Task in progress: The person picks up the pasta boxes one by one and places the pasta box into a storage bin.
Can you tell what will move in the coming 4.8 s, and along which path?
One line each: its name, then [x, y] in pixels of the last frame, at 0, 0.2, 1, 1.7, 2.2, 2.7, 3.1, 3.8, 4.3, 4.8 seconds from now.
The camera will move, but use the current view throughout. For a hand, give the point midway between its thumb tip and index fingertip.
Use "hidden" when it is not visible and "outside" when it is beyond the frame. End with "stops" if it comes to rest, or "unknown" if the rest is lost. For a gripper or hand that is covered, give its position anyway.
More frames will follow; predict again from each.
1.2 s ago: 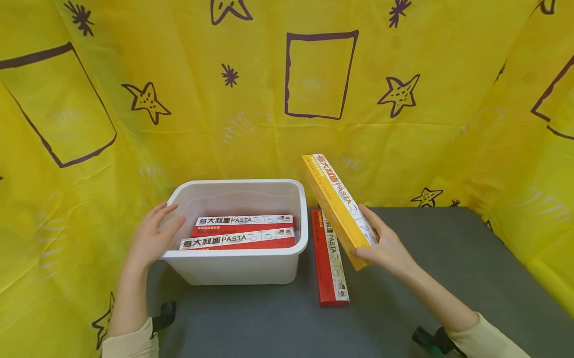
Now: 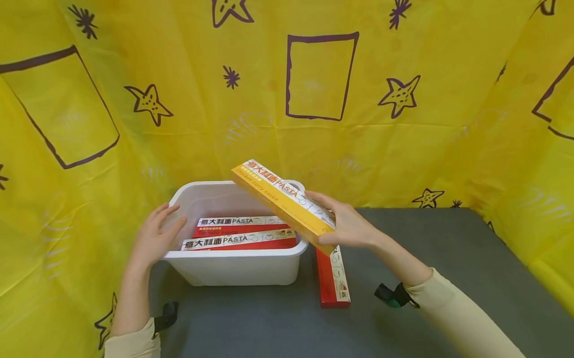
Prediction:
yellow and white pasta box: [283, 202] [274, 206] [252, 217] [242, 219] stops
right hand: [307, 216] [296, 216] [265, 212] [308, 207] [334, 244] [337, 267] [335, 276] [328, 283] [327, 281] [333, 277]

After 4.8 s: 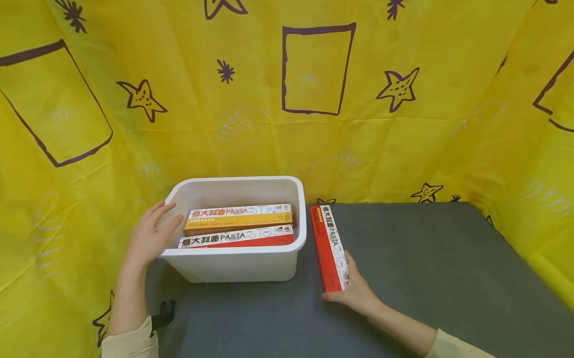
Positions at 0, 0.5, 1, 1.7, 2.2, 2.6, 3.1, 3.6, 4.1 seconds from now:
red and white pasta box: [329, 247] [333, 245] [338, 240] [348, 224] [345, 210] [329, 205] [299, 208] [278, 216] [264, 227]
right hand: [331, 274] [339, 268] [347, 264] [358, 248] [359, 237] [347, 230] [323, 228] [302, 231] [291, 218]

